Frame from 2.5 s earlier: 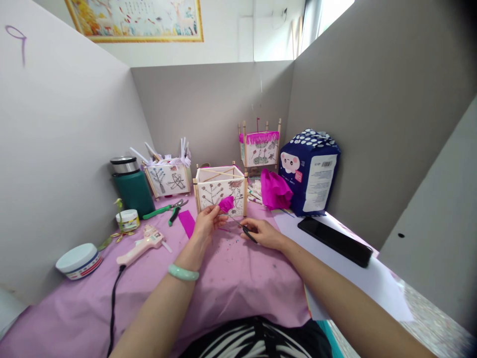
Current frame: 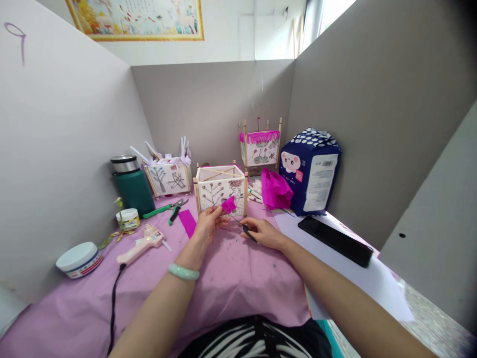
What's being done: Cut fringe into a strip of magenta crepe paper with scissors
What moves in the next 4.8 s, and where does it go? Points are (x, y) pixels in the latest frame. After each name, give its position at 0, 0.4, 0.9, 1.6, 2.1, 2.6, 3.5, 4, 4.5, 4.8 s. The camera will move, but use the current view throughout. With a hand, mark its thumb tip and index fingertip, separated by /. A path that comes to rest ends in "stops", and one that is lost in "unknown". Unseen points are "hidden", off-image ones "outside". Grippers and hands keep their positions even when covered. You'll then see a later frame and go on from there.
fringed magenta crepe paper strip: (228, 205) (228, 205) (229, 205) (229, 205) (227, 204) (221, 210) (232, 247) stops
left hand: (224, 207)/(223, 208) (223, 207)/(223, 208) (224, 208)/(224, 208) (225, 208)/(224, 209) (224, 207)/(220, 208) (213, 204)/(211, 208) (212, 206)/(213, 207) (217, 205)/(216, 208) (218, 206)/(217, 209) (220, 207)/(219, 211)
right hand: (241, 234)/(239, 228) (241, 235)/(239, 228) (241, 235)/(239, 228) (241, 235)/(239, 228) (242, 234)/(240, 226) (252, 233)/(244, 219) (256, 221)/(255, 218) (319, 240)/(319, 223) (317, 242)/(326, 223) (316, 241)/(326, 222)

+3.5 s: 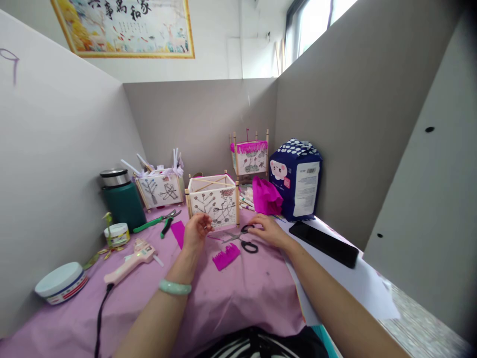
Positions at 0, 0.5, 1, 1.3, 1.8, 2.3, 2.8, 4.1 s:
left hand: (204, 216)/(205, 217) (209, 215)/(208, 219) (210, 216)/(209, 219) (212, 217)/(211, 221) (213, 217)/(211, 221) (214, 218)/(213, 222) (222, 230)/(218, 234) (227, 247)/(223, 246)
right hand: (248, 230)/(247, 227) (309, 245)/(309, 228) (308, 247)/(315, 227) (307, 246)/(315, 227) (332, 253)/(324, 245) (313, 245)/(309, 242) (243, 234)/(246, 233) (245, 242)/(242, 239)

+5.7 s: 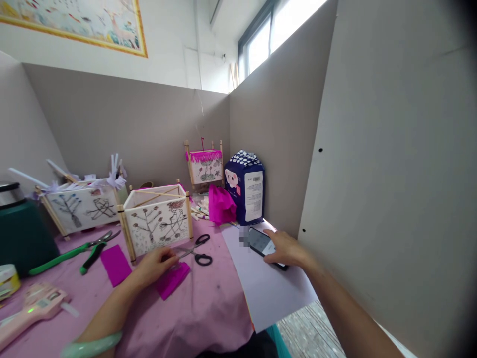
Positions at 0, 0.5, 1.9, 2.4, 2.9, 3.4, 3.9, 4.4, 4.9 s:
fringed magenta crepe paper strip: (173, 280) (173, 280) (173, 280) (176, 281) (177, 281) (174, 276) (185, 256) (187, 241) (186, 244)
right hand: (269, 258)/(264, 232) (270, 251)/(256, 224) (202, 259)/(202, 255) (198, 260)/(194, 256) (200, 255)/(195, 256) (191, 261)/(189, 262) (197, 247)/(197, 249) (208, 231)/(209, 235) (210, 234)/(209, 237)

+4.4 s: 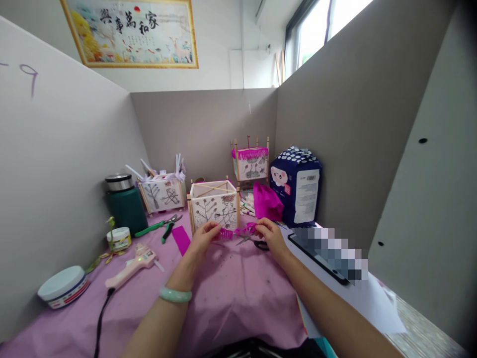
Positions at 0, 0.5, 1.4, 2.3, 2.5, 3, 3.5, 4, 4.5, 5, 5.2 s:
fringed magenta crepe paper strip: (238, 232) (237, 234) (243, 246) (241, 246) (239, 248) (240, 248) (239, 250) (240, 250) (237, 249) stops
left hand: (224, 227)/(220, 228) (222, 225)/(219, 230) (248, 241)/(242, 244) (244, 240)/(238, 245) (246, 238)/(239, 243) (244, 238)/(237, 243) (243, 238)/(237, 243) (244, 238)/(237, 244) (241, 236)/(233, 242) stops
right hand: (257, 226)/(257, 230) (258, 229)/(258, 232) (251, 229)/(251, 233) (245, 231)/(248, 233) (242, 234)/(245, 234) (242, 235)/(244, 236) (241, 238)/(242, 235) (240, 238)/(241, 236) (242, 239)/(244, 233) (245, 236)/(246, 230) (245, 234)/(247, 230)

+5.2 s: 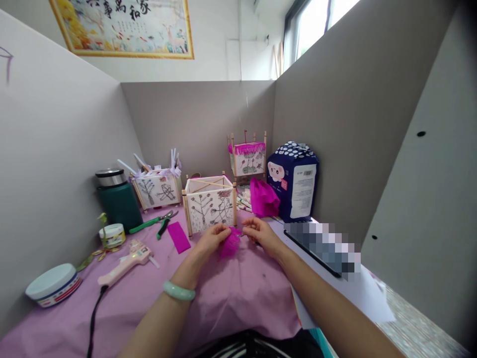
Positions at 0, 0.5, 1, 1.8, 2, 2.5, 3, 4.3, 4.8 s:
fringed magenta crepe paper strip: (231, 244) (229, 245) (226, 240) (214, 230) stops
left hand: (235, 230)/(229, 235) (236, 233)/(232, 235) (230, 226)/(225, 231) (219, 222)/(217, 223) (218, 224)/(216, 225) (218, 224)/(216, 226) (216, 224)/(217, 223) (219, 226)/(219, 221) (220, 226)/(221, 222)
right hand: (242, 229)/(244, 225) (245, 225)/(246, 229) (262, 241)/(258, 241) (257, 237)/(256, 233) (252, 232)/(249, 227) (247, 250)/(239, 241) stops

